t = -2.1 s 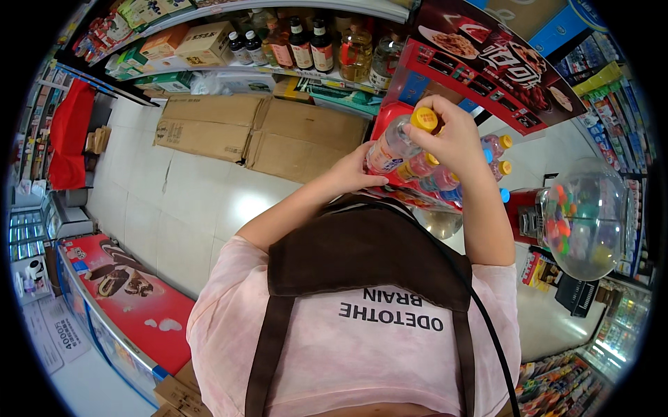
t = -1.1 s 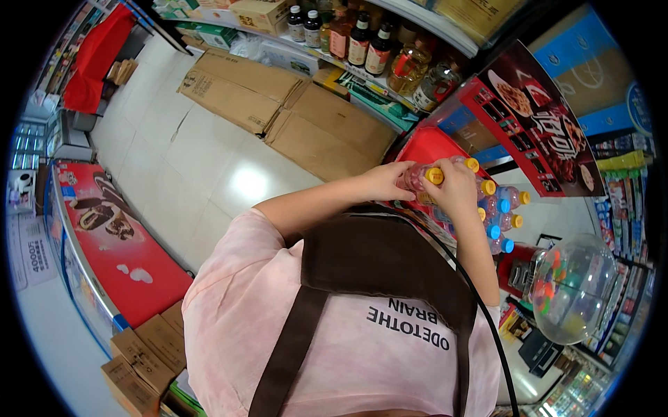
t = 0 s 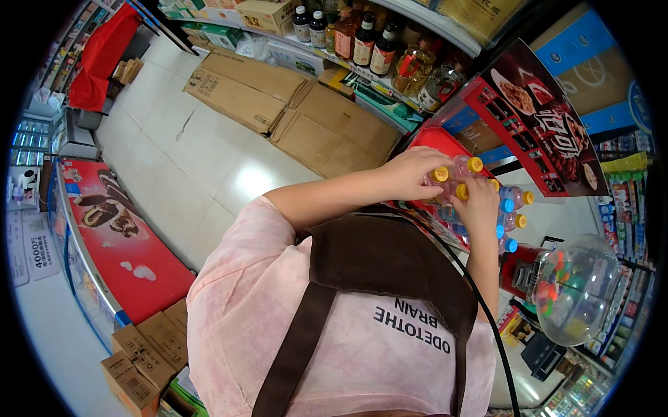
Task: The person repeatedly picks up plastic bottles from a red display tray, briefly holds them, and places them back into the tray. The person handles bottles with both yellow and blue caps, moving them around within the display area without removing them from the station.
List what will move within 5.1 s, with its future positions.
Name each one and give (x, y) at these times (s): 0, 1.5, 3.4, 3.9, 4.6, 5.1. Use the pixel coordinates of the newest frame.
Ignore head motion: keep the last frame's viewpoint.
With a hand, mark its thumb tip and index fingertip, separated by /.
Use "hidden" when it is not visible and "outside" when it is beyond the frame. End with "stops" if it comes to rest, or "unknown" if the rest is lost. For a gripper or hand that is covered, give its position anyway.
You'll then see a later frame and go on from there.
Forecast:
yellow-label bottle with yellow cap: (447, 194) (483, 202) (458, 199) (447, 197) stops
left hand: (438, 192)/(452, 164) (448, 249)/(464, 214) (452, 214)/(459, 184) (449, 219)/(452, 188) (462, 182)/(468, 156) (458, 181)/(461, 155)
right hand: (456, 199)/(464, 180) (526, 158)/(523, 156) (465, 197)/(472, 187) (454, 198)/(460, 185) (479, 174)/(489, 160) (463, 166)/(473, 153)

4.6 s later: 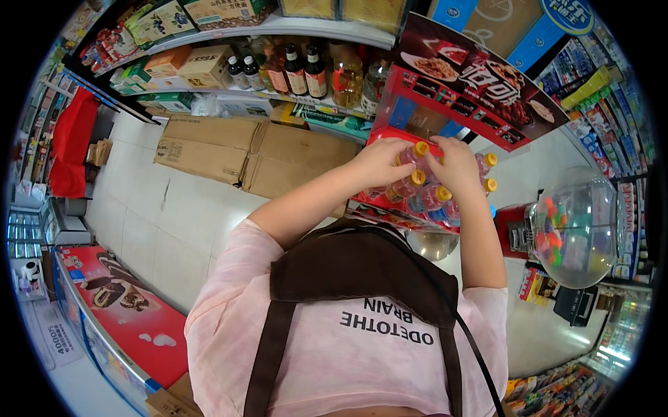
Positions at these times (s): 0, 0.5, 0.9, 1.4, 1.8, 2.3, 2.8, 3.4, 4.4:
yellow-label bottle with yellow cap: (408, 157) (407, 155) (426, 126) (449, 145) (426, 175) (422, 181) (426, 179) (438, 127) (410, 150)
left hand: (413, 171)/(412, 144) (413, 171)/(409, 145) (406, 152)/(403, 122) (407, 150)/(429, 148) (400, 182)/(416, 190) (395, 191)/(403, 186) (397, 189)/(401, 179) (406, 127)/(411, 124) (413, 136)/(414, 136)
right hand: (429, 157)/(435, 140) (416, 155)/(422, 139) (440, 118)/(450, 103) (484, 89)/(478, 80) (448, 106)/(442, 105) (445, 112)/(438, 116) (455, 112)/(447, 113) (458, 107)/(473, 85) (417, 143)/(423, 132)

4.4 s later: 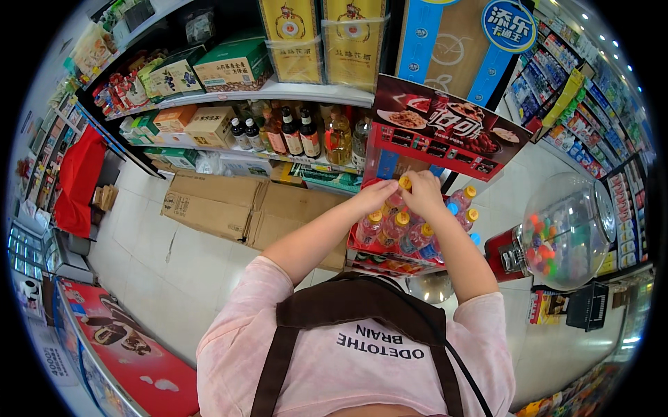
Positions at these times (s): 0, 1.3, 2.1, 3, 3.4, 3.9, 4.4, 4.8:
teal-label bottle with yellow cap: (416, 238) (416, 238) (420, 234) (427, 239) (435, 247) (439, 246) (431, 239) (420, 237)
left hand: (396, 183)/(399, 183) (384, 228)/(393, 219) (396, 249)/(403, 243) (405, 296)/(415, 247) (418, 304)/(427, 261) (420, 291)/(420, 252) (424, 273)/(414, 231) (421, 271)/(410, 231)
right hand: (401, 189)/(406, 179) (425, 228)/(433, 215) (424, 237)/(431, 223) (444, 189)/(446, 183) (449, 187)/(444, 183) (449, 206)/(452, 203) (433, 225)/(440, 211) (422, 231)/(429, 219)

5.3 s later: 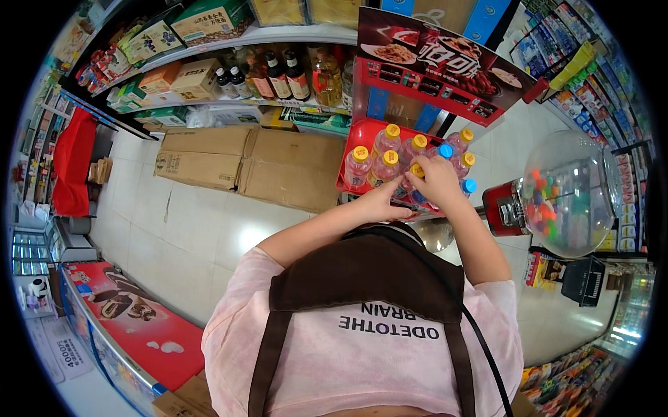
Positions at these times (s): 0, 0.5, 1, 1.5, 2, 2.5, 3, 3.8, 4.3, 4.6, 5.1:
teal-label bottle with yellow cap: (411, 150) (411, 150) (412, 151) (411, 152) (430, 128) (451, 157) (432, 171) (430, 170) (449, 132) (442, 121) (423, 134)
left hand: (408, 214)/(401, 177) (409, 201)/(412, 174) (419, 126)/(421, 129) (419, 126)/(425, 132) (416, 117)/(425, 113) (426, 150)/(441, 174) (408, 171)/(426, 184) (406, 167)/(421, 178) (417, 145)/(420, 130) (418, 121)/(423, 111) (411, 113)/(417, 118)
right hand: (410, 176)/(418, 165) (418, 165)/(428, 150) (422, 150)/(427, 136) (421, 150)/(425, 136) (446, 114)/(457, 96) (488, 99)/(481, 87) (457, 107)/(448, 106) (451, 111)/(446, 110) (472, 101)/(480, 89) (450, 102)/(465, 85) (426, 121)/(438, 111)

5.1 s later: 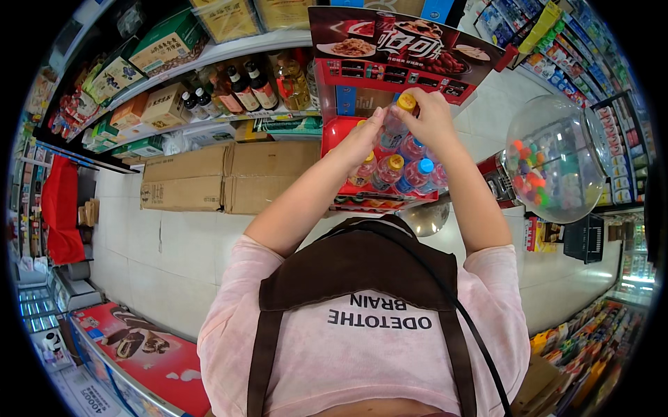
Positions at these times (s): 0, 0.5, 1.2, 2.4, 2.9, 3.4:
teal-label bottle with yellow cap: (395, 125) (390, 136) (389, 141) stops
left hand: (378, 106)/(387, 109) (377, 109)/(383, 119) (377, 111)/(386, 122) (406, 183)/(401, 172) (415, 186)/(411, 170) (412, 183)/(409, 169)
right hand: (396, 110)/(406, 98) (391, 131)/(398, 119) (393, 139)/(398, 125) (413, 178)/(416, 159) (419, 178)/(421, 160) (424, 182)/(425, 168)

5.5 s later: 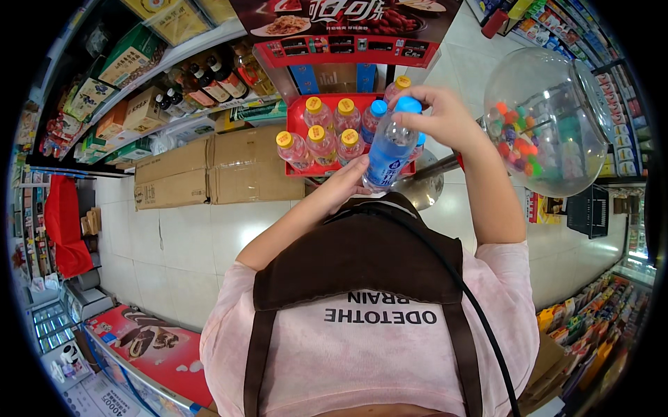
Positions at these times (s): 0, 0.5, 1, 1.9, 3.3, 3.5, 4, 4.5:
blue-label bottle with blue cap: (390, 149) (383, 145) (380, 150) (371, 149) (371, 149) (371, 149) hidden hidden
blue-label bottle with blue cap: (373, 120) (373, 120) (373, 120) (375, 118) (404, 79) (405, 96) (402, 111) (402, 110)
left hand: (366, 156)/(379, 158) (369, 161)/(368, 153) (372, 162)/(371, 153) (369, 122)/(370, 103) (363, 89)/(379, 87) (368, 102)/(403, 116) (370, 120)/(404, 134) (370, 123)/(400, 133)
right hand: (397, 119)/(397, 110) (387, 143)/(391, 130) (382, 147)/(385, 133) (385, 119)/(389, 100) (410, 47)/(425, 21) (410, 40)/(421, 24) (407, 39)/(409, 41) (408, 38)/(409, 41)

